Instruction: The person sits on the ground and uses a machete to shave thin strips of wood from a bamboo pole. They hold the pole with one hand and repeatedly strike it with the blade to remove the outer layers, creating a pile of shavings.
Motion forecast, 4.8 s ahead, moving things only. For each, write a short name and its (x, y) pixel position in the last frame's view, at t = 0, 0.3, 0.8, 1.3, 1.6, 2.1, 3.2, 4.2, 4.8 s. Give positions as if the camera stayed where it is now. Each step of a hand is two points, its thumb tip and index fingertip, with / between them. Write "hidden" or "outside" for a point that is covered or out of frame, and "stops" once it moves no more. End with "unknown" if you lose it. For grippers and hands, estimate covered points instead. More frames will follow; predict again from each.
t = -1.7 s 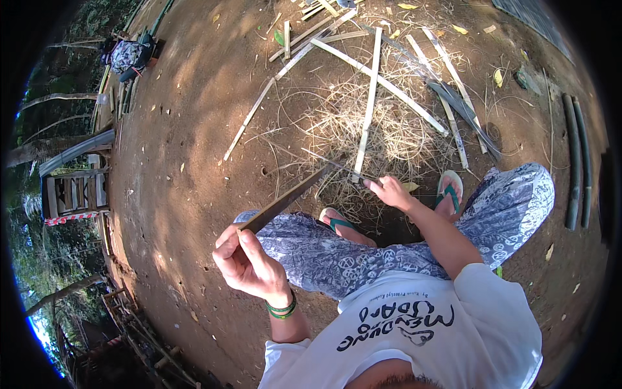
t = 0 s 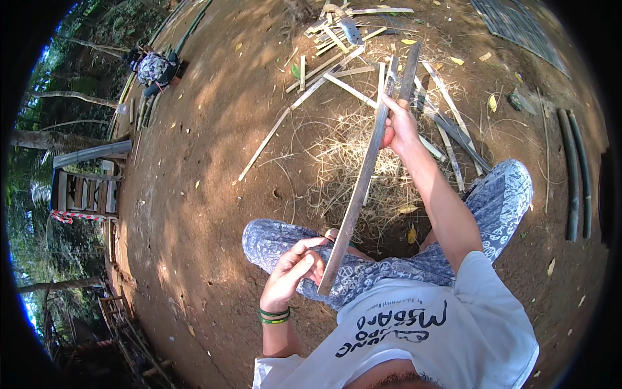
machete with a reddish wooden handle: (405, 89) (395, 53) (326, 173) (319, 224) (322, 234) (309, 193) (333, 165) (374, 31) (327, 187)
long flat bamboo strip: (364, 175) (346, 156) (308, 134) (315, 128) (308, 130) (305, 141) (324, 142) (350, 159) (325, 139)
left hand: (309, 253)/(323, 240) (336, 220)/(344, 228) (313, 159)/(330, 161) (318, 162)/(317, 147) (313, 169)/(312, 151) (310, 183)/(310, 163) (348, 209)/(331, 182) (353, 253)/(346, 218) (343, 206)/(348, 185)
right hand: (382, 94)/(384, 103) (389, 69)/(385, 81) (369, 196)/(379, 193) (361, 233)/(379, 211) (359, 236)/(376, 208) (350, 204)/(371, 180) (362, 161)/(382, 143) (396, 51)/(412, 67) (364, 197)/(380, 171)

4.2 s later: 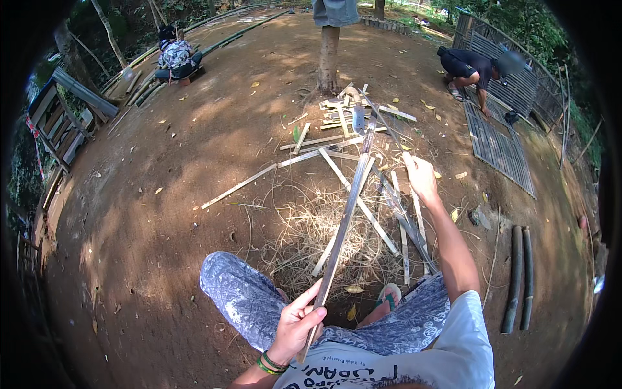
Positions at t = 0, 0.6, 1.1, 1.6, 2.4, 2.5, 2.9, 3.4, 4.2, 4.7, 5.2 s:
machete with a reddish wooden handle: (392, 134) (311, 248) (332, 212) (355, 183) (350, 205) (387, 158) (393, 156) (397, 145) (344, 214) (392, 153) (385, 162)
long flat bamboo strip: (342, 231) (330, 208) (333, 234) (330, 237) (337, 245) (348, 260) (348, 247) (352, 227) (361, 218) (353, 233) (351, 232)
left hand: (323, 309)/(320, 280) (326, 268)/(334, 251) (341, 290)/(330, 251) (331, 310)/(322, 276) (323, 316)/(326, 293) (325, 327)/(330, 302) (317, 329)/(324, 306) (323, 300)/(335, 284) (348, 249)/(347, 264) (337, 265)/(337, 277) (333, 278)/(334, 289)
right hand: (402, 158)/(406, 174) (342, 265)/(359, 248) (359, 227)/(380, 218) (375, 196)/(390, 192) (376, 207)/(391, 210) (394, 183)/(405, 193) (403, 177)/(410, 188) (375, 184)/(374, 181) (388, 210)/(395, 212) (403, 184)/(406, 191) (404, 192)/(409, 197)

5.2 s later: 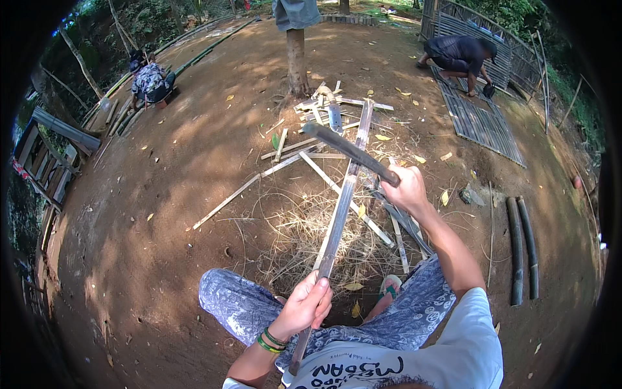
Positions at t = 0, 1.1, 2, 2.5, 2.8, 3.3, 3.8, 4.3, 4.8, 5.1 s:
machete with a reddish wooden handle: (361, 157) (386, 132) (323, 230) (353, 158) (366, 144) (336, 208) (318, 222) (337, 186) (331, 201) (335, 193)
long flat bamboo strip: (335, 231) (330, 246) (329, 233) (336, 246) (339, 254) (331, 244) (316, 234) (322, 245) (322, 248) (322, 251)
left hand: (324, 280)/(327, 290) (312, 301)/(317, 310) (327, 263)/(331, 246) (332, 278)/(338, 259) (332, 290)/(336, 268) (325, 283)/(334, 265) (317, 270)/(326, 249) (321, 280)/(329, 258) (319, 291)/(328, 269) (320, 296)/(329, 275)
right hand: (385, 183)/(390, 187) (399, 161)/(404, 164) (360, 218)/(362, 210) (379, 186)/(381, 189) (382, 178)/(386, 182) (373, 201)/(375, 198) (363, 226)/(363, 217) (367, 201)/(370, 201) (371, 194)/(375, 197) (376, 186)/(376, 189)

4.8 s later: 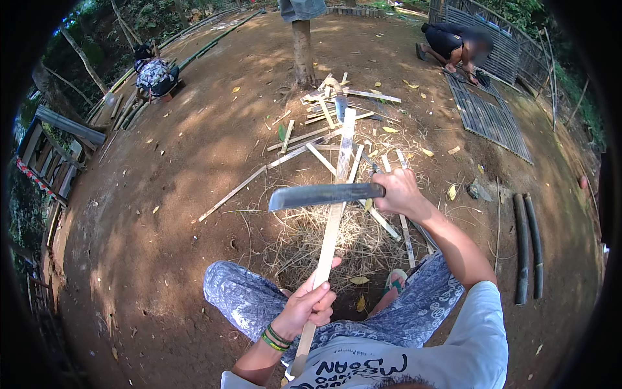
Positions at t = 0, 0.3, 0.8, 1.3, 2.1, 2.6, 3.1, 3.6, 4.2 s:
machete with a reddish wooden handle: (340, 194) (344, 186) (368, 147) (401, 112) (336, 192) (371, 154) (342, 183) (340, 180) (349, 185)
long flat bamboo strip: (329, 241) (330, 244) (341, 237) (347, 235) (331, 231) (319, 253) (308, 249) (321, 249) (326, 239)
left hand: (325, 285)/(336, 263) (326, 290)/(336, 269) (319, 302)/(333, 282) (326, 288)/(341, 274) (323, 241)/(333, 252) (309, 271)/(315, 284) (300, 246)/(312, 264) (312, 258)/(322, 279) (323, 259)/(330, 252)
right hand: (380, 187)/(384, 190) (385, 179)/(386, 182) (392, 165)/(399, 166) (386, 136)/(382, 148) (380, 196)/(383, 195) (403, 164)/(405, 163) (379, 200)/(382, 201) (380, 193)/(382, 193) (386, 199)/(392, 199)

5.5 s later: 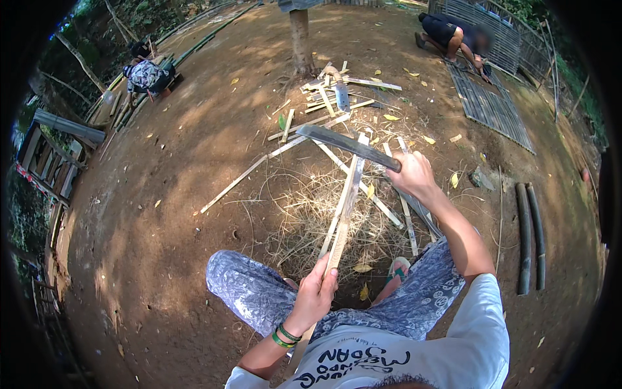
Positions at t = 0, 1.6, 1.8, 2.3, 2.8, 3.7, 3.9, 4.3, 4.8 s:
machete with a reddish wooden handle: (360, 149) (418, 118) (356, 191) (357, 165) (397, 118) (337, 197) (407, 117) (335, 202) (348, 183)
long flat bamboo strip: (338, 245) (326, 240) (340, 223) (340, 228) (361, 241) (333, 237) (342, 247) (340, 241) (337, 244)
left hand: (334, 271)/(333, 252) (319, 262)/(329, 250) (338, 243)/(343, 234) (342, 257)/(334, 230) (342, 288)/(342, 259) (327, 248)/(335, 229) (324, 279)/(339, 258) (332, 254)/(341, 234) (327, 264)/(335, 245)
right hand: (389, 170)/(393, 173) (428, 153)/(433, 159) (391, 199)/(395, 199) (391, 179)/(395, 181) (417, 152)/(422, 157) (377, 191)/(381, 192) (417, 146)/(424, 155) (378, 206)/(384, 205) (386, 190)/(389, 189)

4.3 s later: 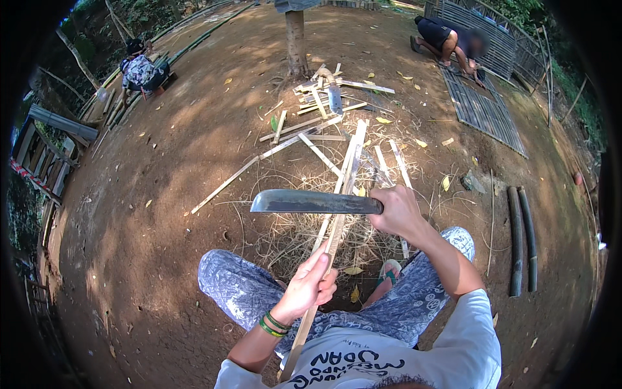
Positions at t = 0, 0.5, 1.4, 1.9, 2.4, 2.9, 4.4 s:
machete with a reddish wooden handle: (328, 203) (341, 185) (339, 188) (373, 135) (322, 192) (328, 174) (383, 119)
long flat bamboo strip: (332, 243) (330, 246) (325, 250) (306, 231) (310, 236) (314, 242) (273, 201)
left hand: (324, 256)/(334, 236) (319, 265)/(327, 247) (314, 275)/(324, 257) (291, 250)/(312, 235) unknown
right hand: (371, 208)/(377, 208) (380, 193)/(382, 191) (375, 187)/(378, 186) (386, 169)/(395, 176) (371, 195)/(372, 192) (372, 179)/(376, 181) (378, 153)/(382, 164)

